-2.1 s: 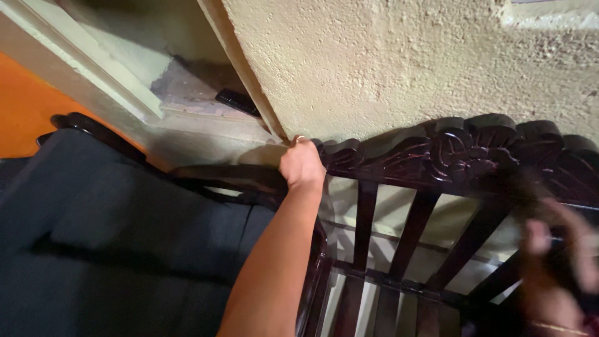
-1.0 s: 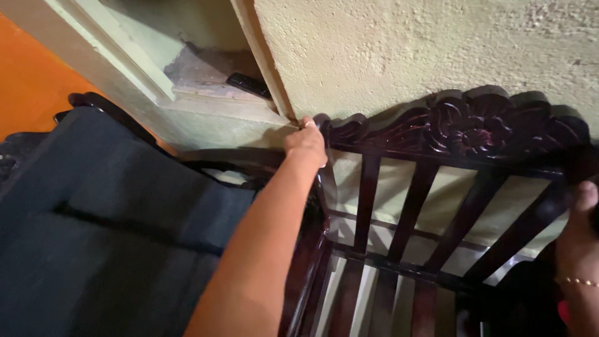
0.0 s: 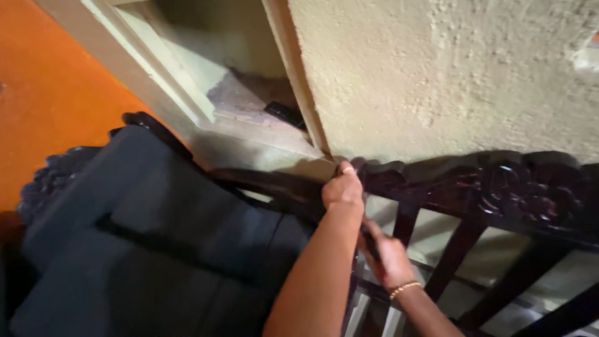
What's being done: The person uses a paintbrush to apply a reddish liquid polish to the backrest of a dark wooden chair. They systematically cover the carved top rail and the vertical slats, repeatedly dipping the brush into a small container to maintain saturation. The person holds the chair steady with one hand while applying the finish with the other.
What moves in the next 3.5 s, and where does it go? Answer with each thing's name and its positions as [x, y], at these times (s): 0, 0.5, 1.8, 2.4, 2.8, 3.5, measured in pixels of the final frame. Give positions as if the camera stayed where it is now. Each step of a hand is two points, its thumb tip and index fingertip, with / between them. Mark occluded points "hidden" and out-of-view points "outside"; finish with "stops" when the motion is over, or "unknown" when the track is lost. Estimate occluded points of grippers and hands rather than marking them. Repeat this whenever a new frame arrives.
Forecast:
paintbrush with black and red handle: [371, 243] [386, 234] [445, 205] [413, 190] [422, 217] [455, 246]
left hand: [346, 175]/[344, 171] [347, 174]/[345, 172] [348, 178]/[343, 159] [363, 188]/[372, 153] [384, 215]/[392, 174] [408, 238]/[423, 196]
right hand: [370, 229]/[370, 210] [368, 220]/[375, 197] [432, 185]/[441, 170] [390, 175]/[392, 185] [389, 210]/[396, 221] [426, 226]/[416, 235]

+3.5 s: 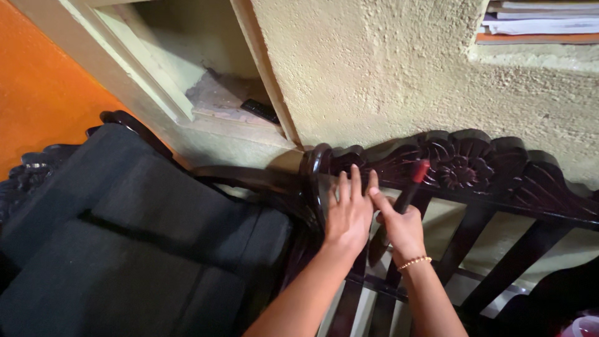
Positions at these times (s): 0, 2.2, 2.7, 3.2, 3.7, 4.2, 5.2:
paintbrush with black and red handle: [399, 208] hidden [452, 216] [505, 242] [404, 209] [442, 219] [539, 245]
left hand: [363, 206]/[371, 168] [321, 178]/[305, 154] stops

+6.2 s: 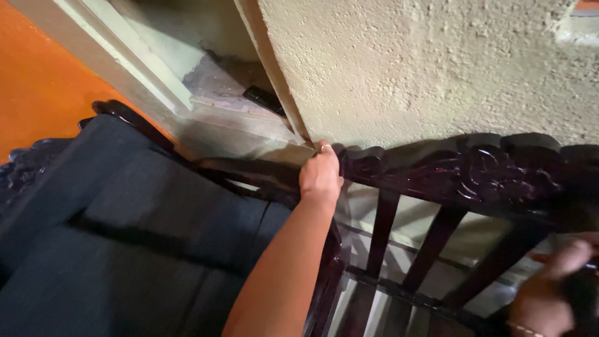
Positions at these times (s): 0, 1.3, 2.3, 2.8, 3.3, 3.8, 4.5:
paintbrush with black and red handle: [580, 276] [425, 255] [446, 249] outside [487, 268] outside outside
left hand: [339, 177]/[321, 150] [338, 180]/[320, 152] [336, 181]/[315, 148] [335, 179]/[312, 145] stops
right hand: [558, 237]/[554, 237] [411, 228]/[418, 219] [435, 220]/[438, 211] outside [472, 237]/[476, 226] outside outside

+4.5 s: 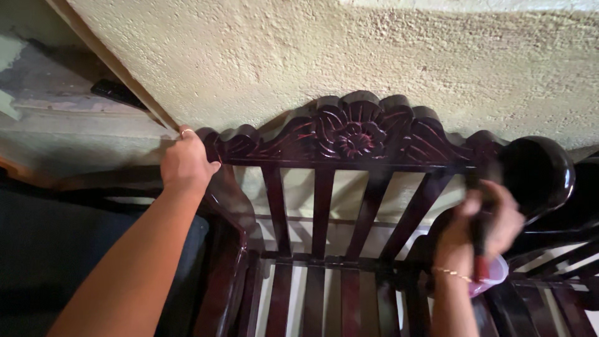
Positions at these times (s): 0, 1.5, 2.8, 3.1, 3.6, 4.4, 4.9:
paintbrush with black and red handle: [480, 225] [534, 274] [344, 217] [508, 219] [299, 212] [542, 235] [455, 233]
left hand: [218, 166]/[181, 133] [223, 164]/[187, 135] [216, 168]/[183, 141] [218, 167]/[186, 141] [216, 169]/[184, 142] [225, 160]/[186, 126] [198, 249]/[191, 238]
right hand: [467, 191]/[473, 182] [527, 265]/[543, 282] [335, 208]/[336, 181] [494, 200]/[516, 185] [290, 194]/[292, 167] [555, 228]/[539, 221] [556, 266]/[555, 254]

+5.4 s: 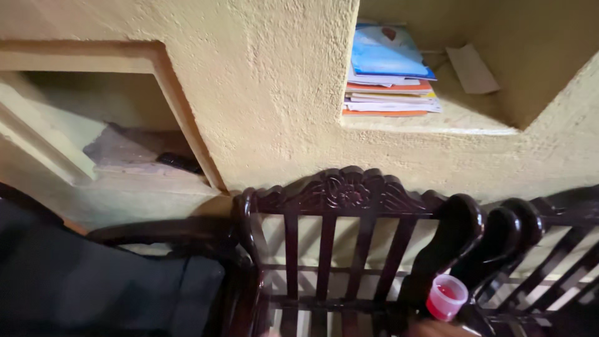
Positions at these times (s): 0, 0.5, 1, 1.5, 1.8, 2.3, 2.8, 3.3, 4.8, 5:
paintbrush with black and red handle: [367, 255] [323, 257] [273, 238] [293, 260] [288, 273] [303, 252] [324, 256] [313, 285] [319, 253] [303, 226]
left hand: [337, 322]/[337, 320] [322, 282]/[314, 276] [280, 251]/[277, 257] [289, 271]/[303, 283] [284, 283]/[296, 297] [302, 261]/[313, 277] [321, 267]/[328, 280] [312, 286]/[318, 300] [315, 259]/[324, 275] [297, 239]/[308, 254]
right hand: [394, 317]/[401, 305] [412, 227]/[410, 203] [476, 199]/[485, 202] [467, 197]/[475, 202] [468, 199]/[476, 203] [446, 206]/[448, 192] [389, 227]/[409, 196] [393, 225]/[415, 197] stops

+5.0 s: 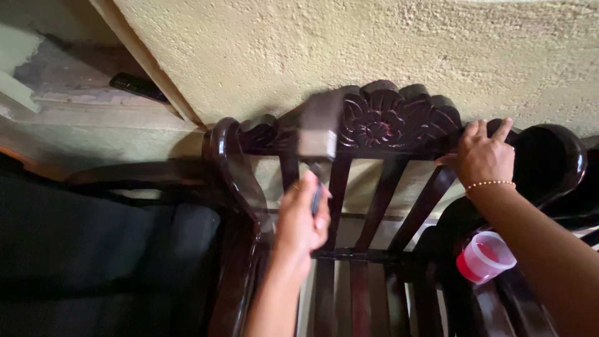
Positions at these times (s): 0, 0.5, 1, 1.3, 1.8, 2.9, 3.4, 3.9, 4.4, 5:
paintbrush with black and red handle: [316, 159] [282, 184] [281, 239] [297, 187] [285, 199] [335, 188] [329, 224] [375, 206] [411, 194] [392, 233]
left hand: [307, 178]/[322, 199] [276, 200]/[291, 217] [281, 241]/[286, 258] [293, 193]/[305, 216] [283, 214]/[293, 224] [338, 205]/[343, 212] [331, 233]/[339, 250] [361, 208]/[344, 239] [232, 148]/[211, 129] [232, 159]/[209, 126]
right hand: [438, 162]/[479, 119] [434, 160]/[476, 122] [434, 160]/[477, 119] [436, 161]/[477, 119] [435, 160]/[477, 119] [435, 163]/[476, 122] [435, 166]/[471, 122] [378, 227]/[370, 232] [419, 218]/[407, 212] [396, 247]/[396, 243]

